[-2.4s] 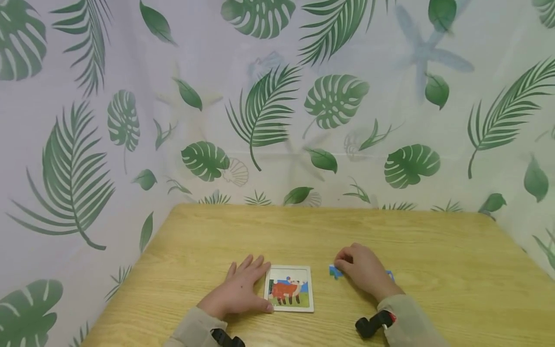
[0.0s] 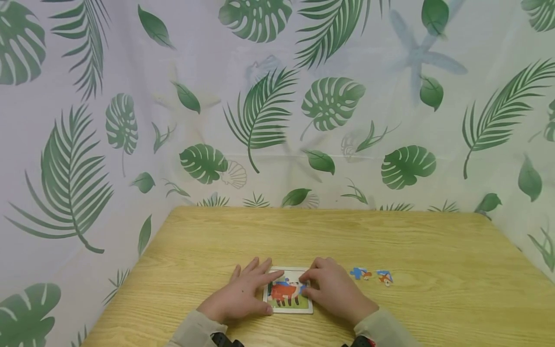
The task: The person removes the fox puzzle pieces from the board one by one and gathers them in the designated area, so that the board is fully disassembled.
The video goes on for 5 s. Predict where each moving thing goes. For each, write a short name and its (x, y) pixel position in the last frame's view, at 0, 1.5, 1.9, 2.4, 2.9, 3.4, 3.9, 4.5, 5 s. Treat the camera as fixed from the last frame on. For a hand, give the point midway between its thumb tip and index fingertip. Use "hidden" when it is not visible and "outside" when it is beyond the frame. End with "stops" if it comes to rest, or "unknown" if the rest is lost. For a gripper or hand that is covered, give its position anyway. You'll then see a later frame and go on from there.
fox chest and blue sky puzzle piece: (300, 289) (303, 282) (332, 276) (365, 281) (384, 291) (388, 293) stops
right hand: (307, 278) (314, 266) (339, 263) (369, 268) (386, 276) stops

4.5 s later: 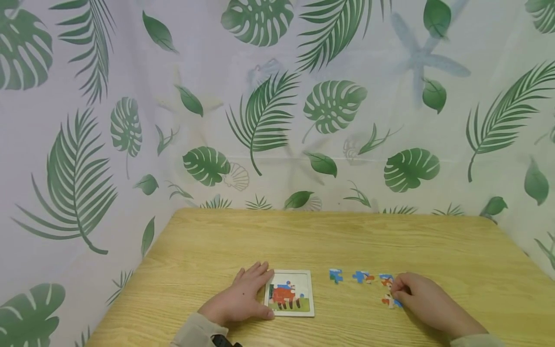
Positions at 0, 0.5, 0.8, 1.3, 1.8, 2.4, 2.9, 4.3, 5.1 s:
right hand: (391, 284) (390, 282) (390, 281) (378, 273) (346, 269) (316, 267) (303, 269) (295, 281) (295, 280)

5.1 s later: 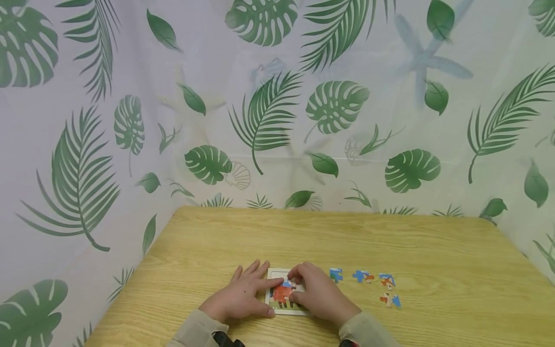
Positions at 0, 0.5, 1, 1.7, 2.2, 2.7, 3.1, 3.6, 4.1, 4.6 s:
red fox back and blue sky puzzle piece: (288, 289) (290, 289) (296, 287) (335, 282) (359, 287) (365, 295) stops
right hand: (295, 278) (299, 272) (303, 266) (341, 264) (361, 269) (366, 276) (367, 277) (366, 278) (365, 276) (358, 273)

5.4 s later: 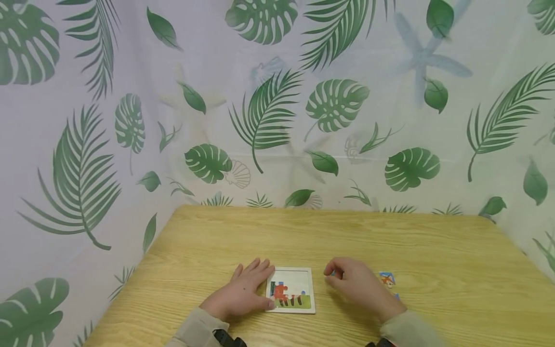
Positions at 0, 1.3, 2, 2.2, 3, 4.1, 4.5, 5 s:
red and dark green puzzle piece: (277, 289) (277, 290) (277, 289) (277, 288) (281, 285) (316, 284) (328, 288) (337, 287)
right hand: (330, 269) (288, 278) (288, 278) (289, 276) (292, 271) (324, 270) (335, 272) (344, 273)

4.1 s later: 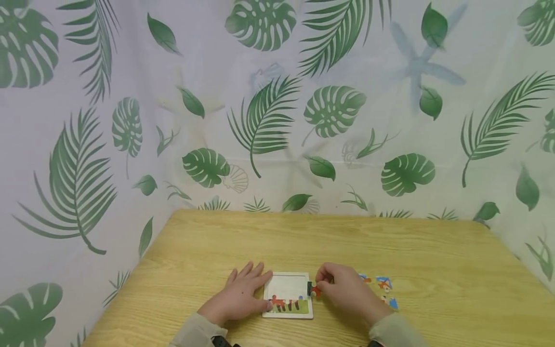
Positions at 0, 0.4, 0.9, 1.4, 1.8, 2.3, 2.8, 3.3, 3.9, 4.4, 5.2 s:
red and dark green puzzle piece: (313, 289) (325, 293) (334, 292) (337, 295) (337, 295) (337, 295) (335, 295) hidden hidden hidden hidden
right hand: (322, 275) (332, 277) (341, 278) (343, 280) (342, 280) (342, 280) (338, 277) (324, 279) (309, 288) (305, 294) (305, 292)

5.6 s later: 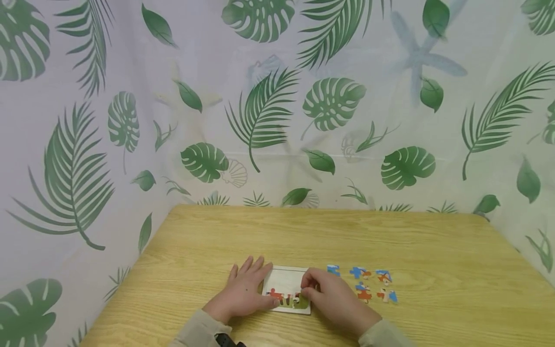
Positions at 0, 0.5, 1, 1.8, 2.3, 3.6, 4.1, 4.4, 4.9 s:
green grass corner puzzle piece: (300, 301) (321, 298) (347, 304) (387, 313) (397, 316) (395, 316) (393, 318) (393, 318) hidden
right hand: (309, 279) (326, 276) (348, 282) (384, 293) (391, 296) (389, 294) (372, 279) (350, 274) (324, 275)

